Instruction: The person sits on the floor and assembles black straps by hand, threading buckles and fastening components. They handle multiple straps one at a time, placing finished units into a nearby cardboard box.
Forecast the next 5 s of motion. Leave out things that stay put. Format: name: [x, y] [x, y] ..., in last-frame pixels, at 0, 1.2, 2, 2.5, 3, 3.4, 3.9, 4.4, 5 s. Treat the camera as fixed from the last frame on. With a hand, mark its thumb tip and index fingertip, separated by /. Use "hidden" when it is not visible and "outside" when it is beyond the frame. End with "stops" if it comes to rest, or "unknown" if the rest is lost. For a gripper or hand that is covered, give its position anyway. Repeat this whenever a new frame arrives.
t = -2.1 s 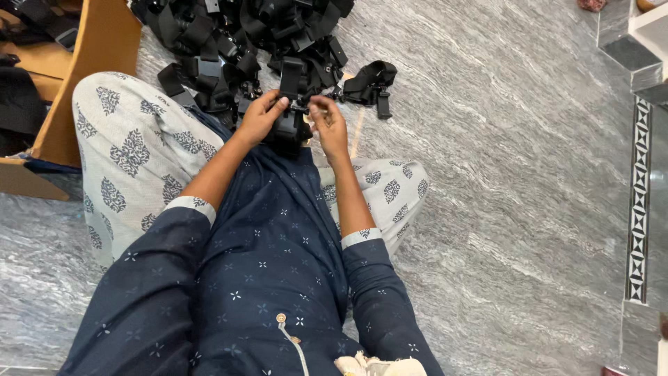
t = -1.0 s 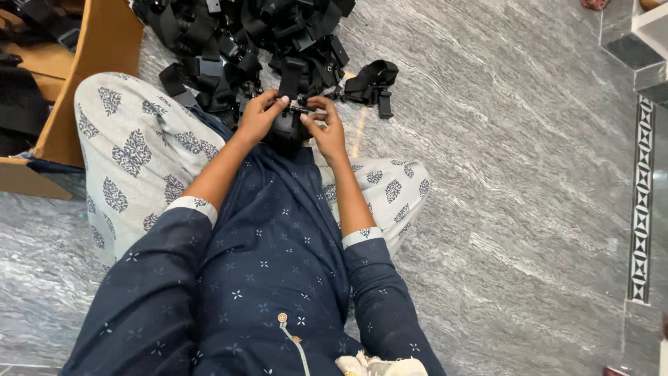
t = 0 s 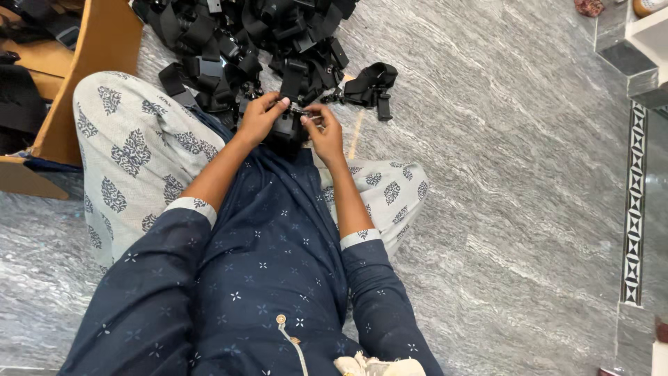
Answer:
left hand: [286, 102]/[289, 101] [289, 102]/[287, 105] [292, 107]/[289, 102] [295, 112]/[291, 99] [289, 106]/[287, 98] [278, 96]/[287, 98] [287, 98]/[296, 96] [291, 107]/[297, 99] [294, 119]/[295, 102]
right hand: [302, 119]/[305, 110] [302, 121]/[310, 111] [306, 118]/[307, 112] [310, 115]/[308, 108] [318, 115]/[319, 108] [335, 110]/[330, 109] [322, 108]/[320, 105] [315, 111]/[315, 107] [310, 114]/[309, 121]

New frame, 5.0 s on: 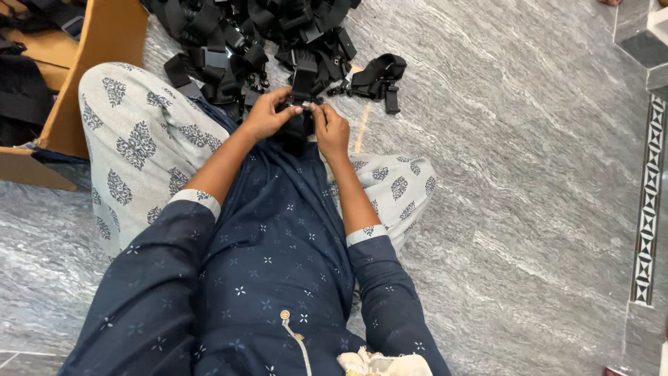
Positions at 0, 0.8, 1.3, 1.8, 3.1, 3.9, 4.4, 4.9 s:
left hand: [299, 112]/[299, 93] [301, 112]/[300, 92] [300, 109]/[296, 90] [297, 105]/[296, 91] [297, 98]/[298, 88] [301, 102]/[298, 94] [302, 108]/[296, 86] [298, 95]/[289, 102]
right hand: [314, 106]/[314, 113] [322, 99]/[315, 121] [326, 97]/[320, 115] [316, 109]/[320, 106] [311, 106]/[312, 98] [316, 110]/[319, 103] [321, 102]/[314, 118] [310, 107]/[313, 106]

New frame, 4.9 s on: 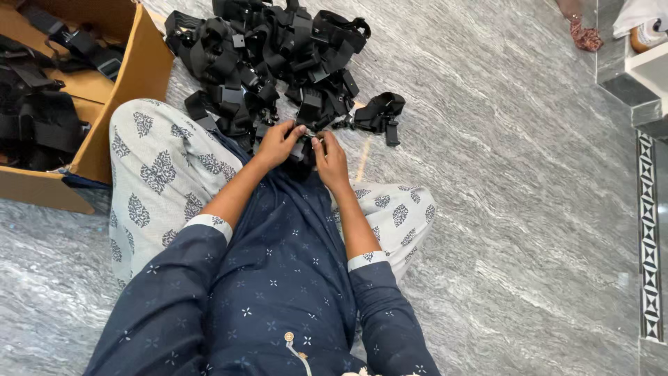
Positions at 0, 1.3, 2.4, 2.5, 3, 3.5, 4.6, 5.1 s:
black strap with buckle mount: [303, 144] [313, 150] [303, 147] [301, 146] [302, 148] [301, 149] [143, 19] [81, 58]
left hand: [304, 128]/[296, 135] [316, 152]/[309, 147] [309, 134]/[294, 138] [308, 133]/[296, 135] [309, 133]/[296, 137] [307, 135]/[299, 125] outside unknown
right hand: [316, 139]/[318, 138] [330, 133]/[327, 130] [311, 140]/[313, 136] [310, 142]/[312, 136] [312, 140]/[316, 142] [312, 139]/[315, 141] [315, 141]/[315, 140] [314, 144]/[315, 144]

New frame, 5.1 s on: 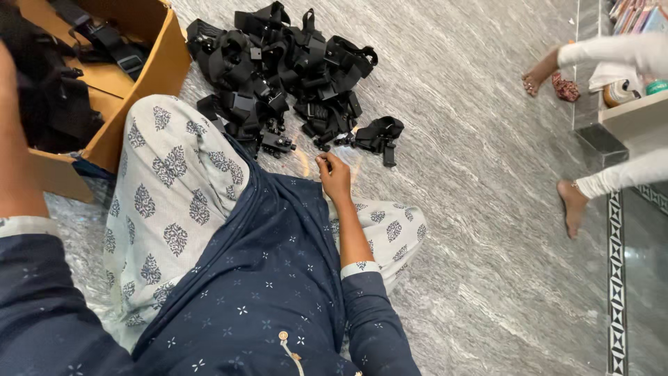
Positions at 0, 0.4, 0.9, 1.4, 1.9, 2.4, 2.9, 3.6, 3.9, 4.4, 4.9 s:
black strap with buckle mount: [133, 56] [91, 71] [52, 85] stops
black strap with buckle mount: [271, 104] [271, 104] [271, 104] [274, 105] [285, 115] [315, 150] [327, 156] [325, 163] [327, 158] [324, 147] [318, 144]
right hand: [318, 159]/[318, 159] [315, 160]/[317, 159] [318, 161]/[319, 160] [313, 160]/[315, 159] [312, 160]/[314, 160] [336, 148]/[333, 146] [337, 158]/[347, 150] [342, 157]/[347, 148] [345, 158]/[354, 149] [339, 159]/[350, 150] [343, 151]/[347, 156]

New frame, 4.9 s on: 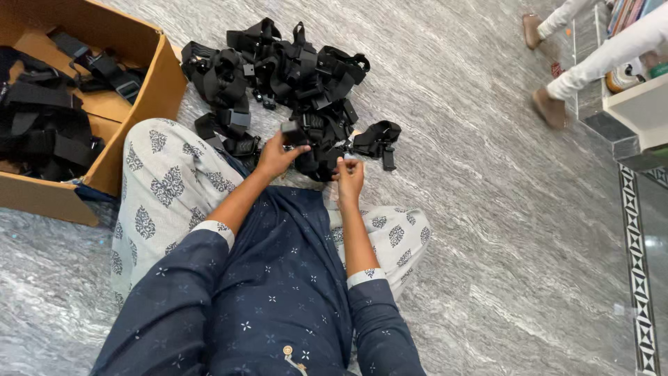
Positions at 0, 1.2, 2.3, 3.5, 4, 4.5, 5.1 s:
black strap with buckle mount: [313, 154] [306, 160] [305, 166] stops
right hand: [340, 158]/[344, 162] [316, 162]/[320, 163] [310, 166]/[314, 166] [310, 169]/[314, 167] [310, 172]/[316, 165] [313, 172]/[318, 162] [322, 160]/[319, 161]

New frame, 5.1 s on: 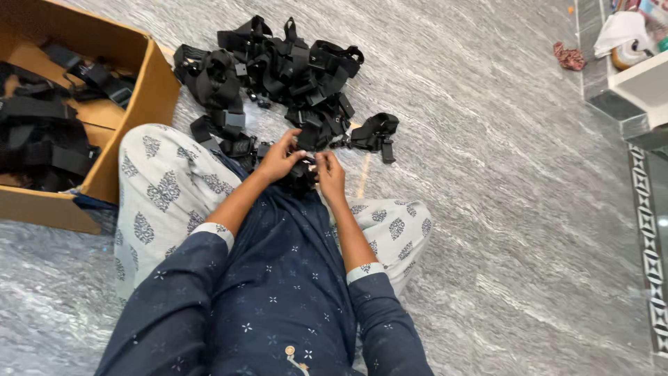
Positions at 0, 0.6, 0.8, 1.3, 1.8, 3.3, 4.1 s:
left hand: [304, 155]/[300, 133] [304, 155]/[301, 134] [305, 156]/[301, 133] [302, 149]/[298, 138] [301, 147]/[302, 140] [303, 149]/[304, 143] [304, 149]/[295, 156]
right hand: [318, 157]/[316, 157] [317, 158]/[313, 165] [317, 157]/[309, 171] [307, 163]/[312, 163] stops

